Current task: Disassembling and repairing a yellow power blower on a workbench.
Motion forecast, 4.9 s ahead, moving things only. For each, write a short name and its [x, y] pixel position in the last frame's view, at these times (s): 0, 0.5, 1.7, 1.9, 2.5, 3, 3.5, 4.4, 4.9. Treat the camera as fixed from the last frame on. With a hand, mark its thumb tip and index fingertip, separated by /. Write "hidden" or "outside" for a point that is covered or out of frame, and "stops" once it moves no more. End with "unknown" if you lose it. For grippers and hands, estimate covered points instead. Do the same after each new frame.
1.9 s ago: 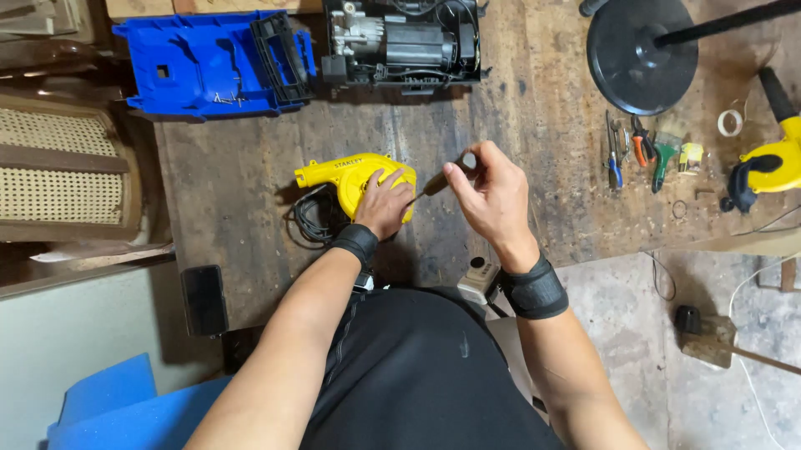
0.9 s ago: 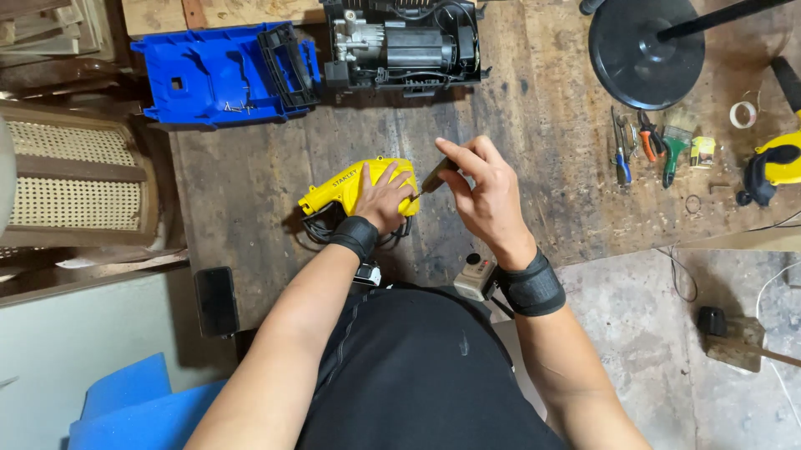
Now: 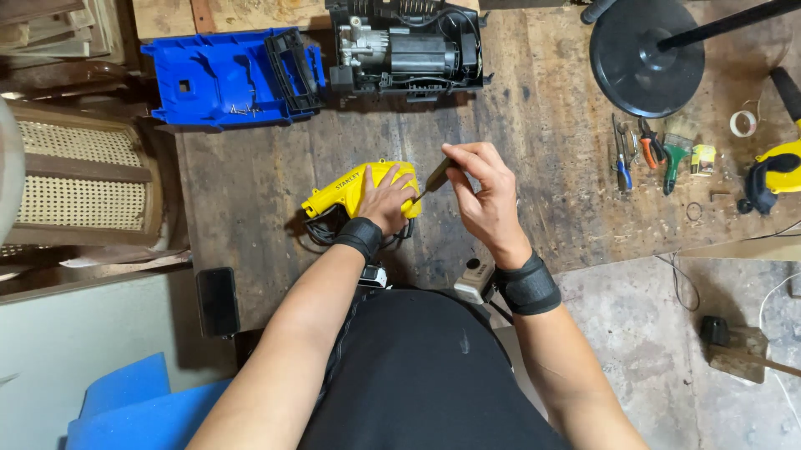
right hand: [450, 170]/[445, 147] [453, 167]/[464, 140] [456, 161]/[459, 144] [466, 162]/[467, 137] [458, 161]/[477, 138] [452, 164]/[466, 156] [444, 171]/[460, 152] [470, 156]/[467, 144] [457, 162]/[470, 156]

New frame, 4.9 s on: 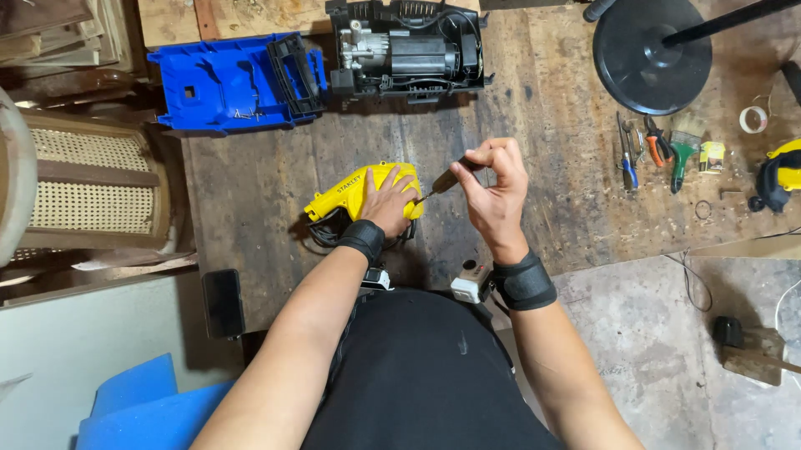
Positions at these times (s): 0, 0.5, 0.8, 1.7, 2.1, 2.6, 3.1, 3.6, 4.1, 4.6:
right hand: [455, 165]/[469, 158] [444, 173]/[454, 144] [448, 167]/[454, 147] [469, 162]/[473, 144] [458, 162]/[469, 153] [464, 162]/[464, 149] [463, 163]/[463, 148] [452, 163]/[464, 148] [445, 173]/[460, 153] [464, 167]/[456, 149]

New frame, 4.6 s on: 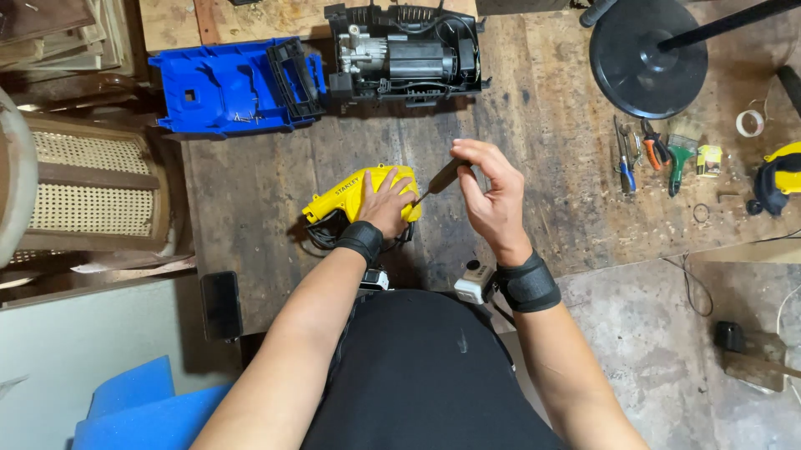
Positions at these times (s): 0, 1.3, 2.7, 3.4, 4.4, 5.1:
yellow Stanley power blower with black cord: [363, 199] [361, 199] [375, 186] [382, 184] [371, 190] [367, 194]
brown-handled screwdriver: [442, 177] [450, 183] [450, 196] [476, 204] hidden [566, 210]
left hand: [403, 226]/[416, 202] [405, 211]/[414, 205] [434, 200]/[434, 195] [444, 207]/[439, 192] [391, 219]/[373, 183] [404, 218]/[365, 165]
right hand: [463, 167]/[455, 150] [462, 173]/[461, 166] [435, 200]/[443, 200] [467, 209]/[469, 206] [504, 197]/[502, 198] [554, 173]/[554, 176]

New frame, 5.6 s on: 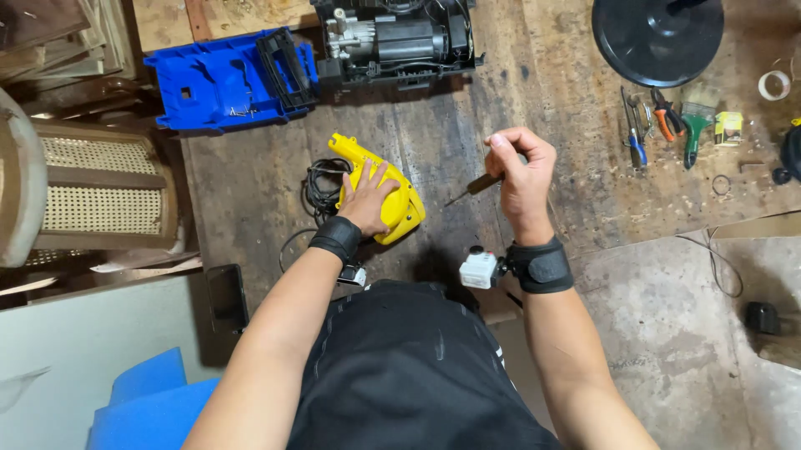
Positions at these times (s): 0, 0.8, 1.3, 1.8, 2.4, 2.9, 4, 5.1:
brown-handled screwdriver: [483, 181] [413, 177] [408, 178] [404, 183] [418, 175] [420, 167] [410, 167] [406, 161]
right hand: [497, 137]/[490, 146] [411, 140]/[426, 167] [407, 137]/[421, 166] [401, 150]/[409, 179] [427, 133]/[439, 165] [433, 120]/[427, 134] [425, 126]/[421, 140] [418, 130]/[420, 131]

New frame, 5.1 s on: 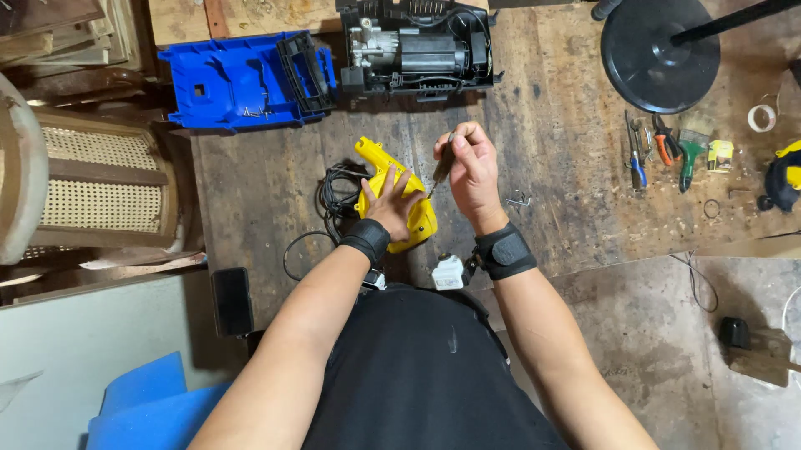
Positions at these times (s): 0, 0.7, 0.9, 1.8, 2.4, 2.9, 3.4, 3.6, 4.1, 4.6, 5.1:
brown-handled screwdriver: [443, 167] [447, 168] [450, 170] [453, 164] [456, 164] [457, 161] [456, 168] stops
right hand: [459, 137]/[458, 138] [488, 136]/[455, 137] [474, 147]/[464, 142] [479, 139]/[467, 138] [479, 141]/[470, 137] [488, 133]/[455, 128] [481, 142]/[469, 141] [491, 136]/[467, 140] [489, 148]/[470, 147] [510, 149]/[473, 150] [495, 132]/[466, 148]

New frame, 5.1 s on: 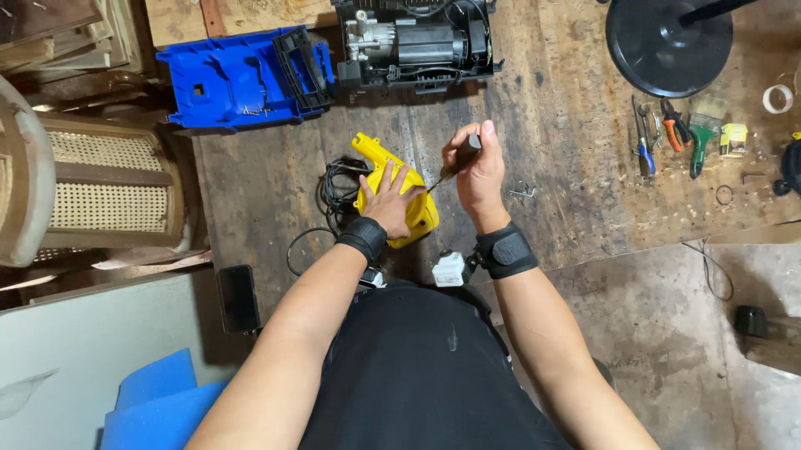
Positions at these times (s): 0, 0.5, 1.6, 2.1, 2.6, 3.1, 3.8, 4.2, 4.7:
brown-handled screwdriver: [456, 162] [452, 160] [451, 159] [452, 164] [451, 157] [445, 154] [456, 170] [440, 188] [450, 167]
right hand: [491, 124]/[462, 142] [485, 128]/[460, 137] [482, 132]/[458, 136] [475, 137]/[469, 138] [484, 136]/[450, 138] [477, 123]/[445, 136] [510, 148]/[454, 140] [450, 169]/[430, 172] [484, 129]/[477, 126]

